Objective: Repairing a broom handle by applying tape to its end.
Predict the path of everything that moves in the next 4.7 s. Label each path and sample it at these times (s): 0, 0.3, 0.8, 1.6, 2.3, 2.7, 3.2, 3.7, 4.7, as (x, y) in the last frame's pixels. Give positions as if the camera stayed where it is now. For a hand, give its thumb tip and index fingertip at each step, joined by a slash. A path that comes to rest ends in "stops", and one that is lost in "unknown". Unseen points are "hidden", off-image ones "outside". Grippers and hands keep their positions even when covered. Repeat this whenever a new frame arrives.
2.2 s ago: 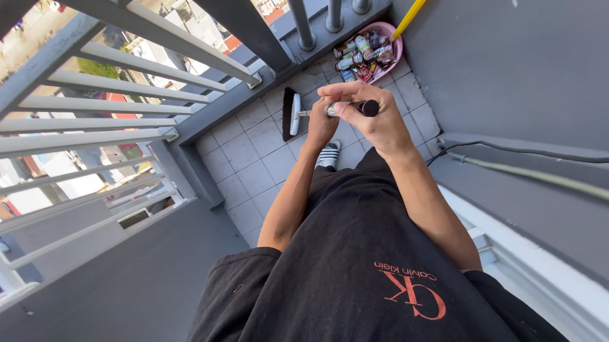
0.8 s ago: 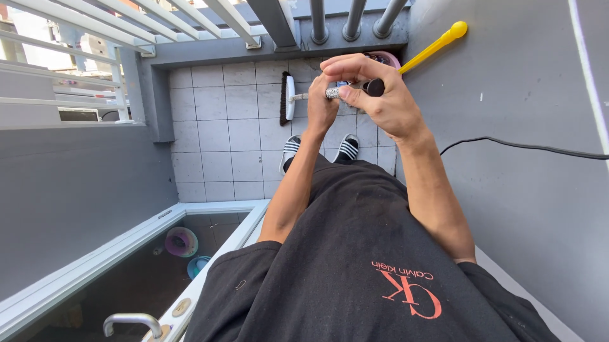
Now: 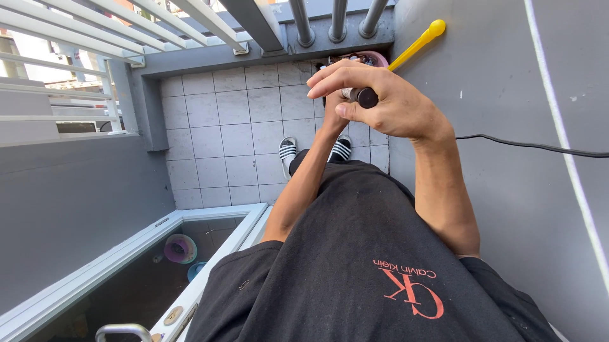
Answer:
broom with black bristles and speckled handle: (346, 93) (359, 85) (338, 93) (352, 95) (394, 90) (385, 87) (375, 87) (370, 92) (377, 99)
left hand: (367, 95)/(365, 84) (369, 86)/(367, 72) (335, 96)/(341, 75) (353, 98)/(360, 79) (395, 89)/(403, 81) (387, 86)/(395, 77) (376, 92)/(387, 70) (383, 87)/(386, 73) (385, 97)/(392, 84)
right hand: (338, 112)/(316, 97) (363, 99)/(343, 73) (356, 90)/(345, 72) (371, 80)/(369, 58) (418, 70)/(414, 50) (402, 67)/(395, 59) (398, 64)/(394, 60) (386, 72)/(380, 68) (392, 87)/(385, 89)

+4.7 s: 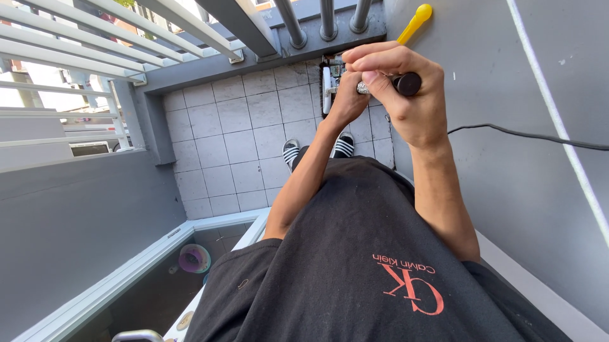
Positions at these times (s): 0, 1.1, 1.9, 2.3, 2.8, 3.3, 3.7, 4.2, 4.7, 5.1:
broom with black bristles and speckled handle: (363, 88) (353, 94) (336, 86) (341, 89) (350, 84) (335, 85) (343, 84) (327, 75) (319, 64) (320, 59)
left hand: (375, 88)/(381, 74) (360, 89)/(365, 75) (343, 89)/(340, 66) (353, 85)/(354, 69) (362, 83)/(366, 64) (339, 92)/(346, 68) (352, 84)/(356, 66) (336, 83)/(341, 55) (329, 76)/(333, 48) (346, 67)/(350, 44)
right hand: (368, 71)/(360, 73) (363, 73)/(356, 70) (351, 66)/(348, 62) (345, 71)/(340, 65) (352, 61)/(348, 59) (353, 64)/(350, 53) (350, 62)/(345, 54) (330, 48)/(325, 46) (324, 35)/(319, 31) (312, 22)/(305, 13)

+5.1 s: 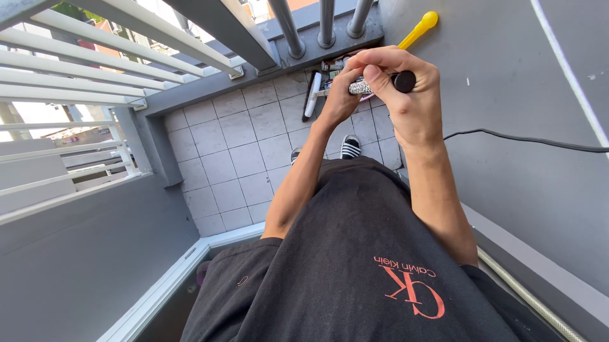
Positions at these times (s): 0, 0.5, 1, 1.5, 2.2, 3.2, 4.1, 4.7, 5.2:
broom with black bristles and speckled handle: (356, 88) (349, 91) (333, 102) (280, 122) (225, 155) (235, 159) (237, 173) (214, 175) (204, 185)
left hand: (371, 86)/(374, 64) (362, 93)/(366, 76) (353, 97)/(354, 79) (299, 115)/(301, 95) (247, 145)/(246, 127) (255, 138)/(253, 133) (275, 146)/(266, 135) (243, 161)/(236, 142) (234, 166)/(223, 152)
right hand: (367, 67)/(362, 61) (364, 70)/(363, 58) (334, 90)/(330, 82) (277, 121)/(271, 114) (216, 161)/(202, 153) (220, 165)/(207, 151) (194, 200)/(181, 200) (192, 184)/(177, 178) (173, 197)/(160, 194)

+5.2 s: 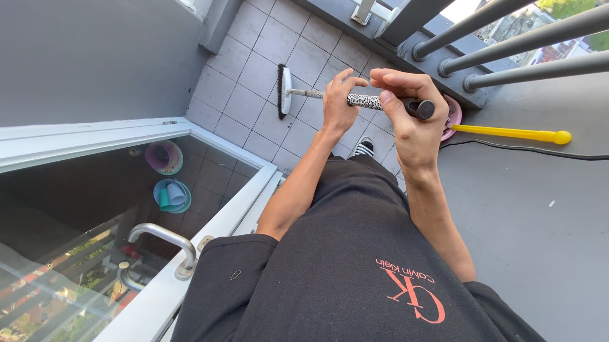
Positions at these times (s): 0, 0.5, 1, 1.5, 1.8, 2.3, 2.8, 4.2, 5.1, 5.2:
broom with black bristles and speckled handle: (354, 100) (385, 95) (378, 94) (337, 95) (334, 99) (352, 99) (401, 91) (305, 48) (292, 41) (293, 40)
left hand: (355, 103)/(366, 84) (399, 94)/(398, 83) (379, 95)/(392, 78) (335, 97)/(348, 82) (334, 101)/(341, 84) (348, 94)/(349, 75) (391, 88)/(399, 63) (317, 61)/(328, 28) (310, 54)/(320, 33) (314, 53)/(322, 32)
right hand: (384, 94)/(388, 81) (394, 97)/(395, 88) (411, 94)/(415, 84) (386, 89)/(394, 57) (368, 95)/(373, 66) (392, 94)/(399, 61) (448, 84)/(459, 50) (326, 32)/(326, 7) (283, 17)/(278, 2) (277, 15)/(272, 3)

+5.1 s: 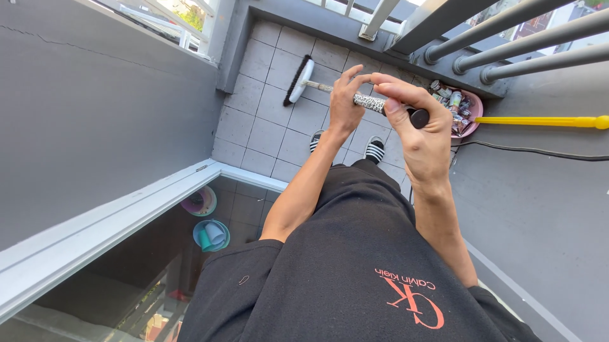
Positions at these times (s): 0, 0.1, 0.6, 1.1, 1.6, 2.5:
broom with black bristles and speckled handle: (361, 99) (364, 99) (356, 95) (334, 93) (355, 93) (385, 98)
left hand: (360, 96)/(370, 77) (365, 96)/(374, 76) (361, 98)/(373, 72) (338, 93)/(345, 72) (362, 90)/(363, 75) (382, 92)/(385, 79)
right hand: (386, 101)/(381, 89) (384, 102)/(380, 93) (386, 100)/(382, 93) (360, 101)/(356, 87) (371, 98)/(368, 84) (413, 109)/(412, 94)

